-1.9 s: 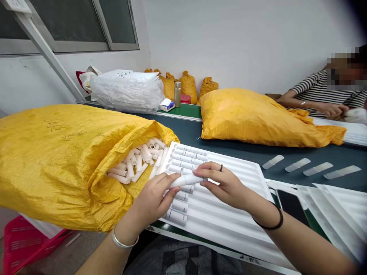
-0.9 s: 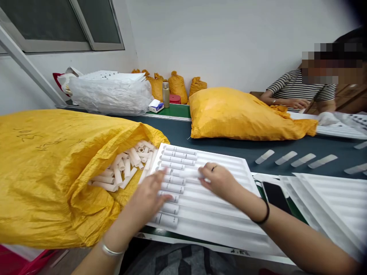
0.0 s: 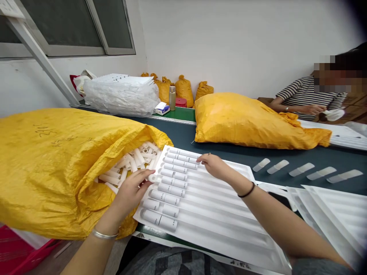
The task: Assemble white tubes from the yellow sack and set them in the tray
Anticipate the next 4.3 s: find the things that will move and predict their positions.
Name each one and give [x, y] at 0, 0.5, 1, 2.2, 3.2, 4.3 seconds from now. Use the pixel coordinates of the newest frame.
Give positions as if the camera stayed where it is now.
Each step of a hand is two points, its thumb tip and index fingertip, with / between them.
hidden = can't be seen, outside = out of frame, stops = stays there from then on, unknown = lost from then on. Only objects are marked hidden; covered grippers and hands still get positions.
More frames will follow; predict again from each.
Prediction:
white plastic tube: [154, 178] [159, 184] [166, 185] [254, 163] [269, 168] [269, 168]
short white printed cap: [194, 160] [173, 182] [186, 182] [261, 158] [287, 167] [287, 167]
white plastic tube: hidden hidden hidden [136, 182] [176, 175] [168, 179]
short white printed cap: [192, 166] [192, 166] [192, 166] [192, 166] [191, 172] [190, 177]
left hand: [149, 180]/[154, 172] [163, 190]/[167, 178] [166, 190]/[170, 179] [135, 185]/[133, 174] [171, 181]/[178, 168] [166, 186]/[169, 174]
right hand: [204, 163]/[197, 164] [185, 183]/[177, 175] [201, 186]/[196, 177] [250, 162]/[254, 165] [195, 176]/[188, 169] [199, 179]/[194, 170]

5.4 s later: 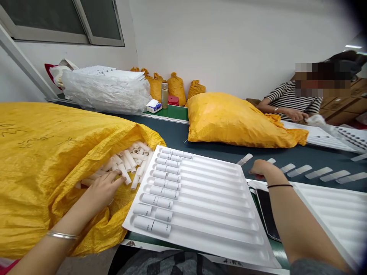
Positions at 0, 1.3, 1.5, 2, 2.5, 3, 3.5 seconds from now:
white plastic tube: [243, 161] [250, 169] stops
short white printed cap: [249, 157] [262, 165] stops
white plastic tube: [123, 173] [157, 181] [158, 181] [167, 183] [175, 187] [173, 187] [177, 192]
short white printed cap: [187, 156] [184, 176] [184, 178] [193, 179] [195, 183] [197, 183] [198, 186]
left hand: [110, 187]/[126, 180] [155, 187]/[154, 166] [154, 188]/[157, 176] [161, 189]/[164, 177] [159, 195]/[172, 190] [171, 194]/[175, 182] [177, 198]/[182, 187]
right hand: [244, 165]/[247, 166] [191, 181]/[184, 172] [192, 181]/[186, 172] [200, 181]/[195, 172] [203, 179]/[196, 179] [208, 181]/[199, 179] [208, 187]/[202, 178]

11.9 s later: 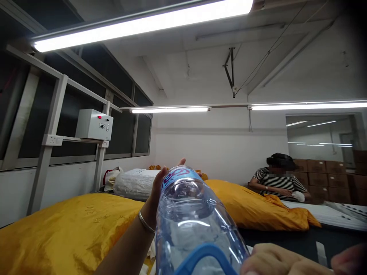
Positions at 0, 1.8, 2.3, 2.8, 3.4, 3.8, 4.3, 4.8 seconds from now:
clear water bottle with blue label: hidden hidden hidden hidden outside outside outside [198, 254]
blue bottle cap: hidden hidden hidden [214, 221] [216, 228] [225, 229] [245, 242] [237, 229]

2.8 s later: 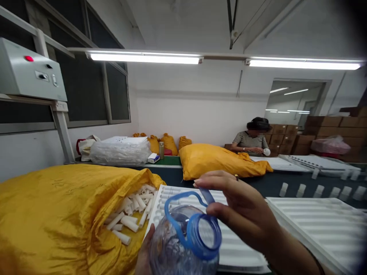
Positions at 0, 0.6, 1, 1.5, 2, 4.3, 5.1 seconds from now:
clear water bottle with blue label: hidden [179, 234] [179, 229] [195, 241] [182, 214] hidden hidden
blue bottle cap: [206, 196] [203, 194] [212, 193] [234, 204] [222, 188] hidden hidden
white plastic tube: hidden hidden hidden hidden hidden [140, 205] [156, 200]
short white printed cap: hidden hidden hidden hidden hidden [181, 232] [186, 208]
right hand: [208, 214]/[199, 186] [204, 205]/[196, 194] [210, 196]/[211, 191] [234, 207]/[231, 205] [218, 174]/[224, 191] [227, 255]/[218, 252] [188, 216]/[186, 211]

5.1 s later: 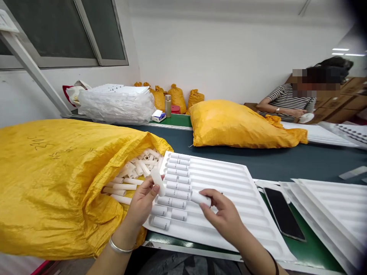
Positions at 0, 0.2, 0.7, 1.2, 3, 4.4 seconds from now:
white plastic tube: [158, 182] [158, 182] [168, 193] [173, 198] hidden [242, 162]
short white printed cap: [201, 199] [202, 192] [195, 191] [197, 195] hidden [247, 157]
white plastic tube: hidden hidden hidden hidden [129, 189] [169, 190]
short white printed cap: [179, 215] [179, 215] [179, 215] [179, 215] [179, 215] [193, 185]
left hand: [158, 184]/[160, 177] [159, 183]/[160, 176] [171, 198]/[168, 186] [174, 205]/[178, 191] [130, 193]/[131, 189] [167, 197]/[172, 184]
right hand: [202, 205]/[199, 196] [205, 196]/[203, 188] [202, 197]/[195, 187] [204, 197]/[200, 187] unknown

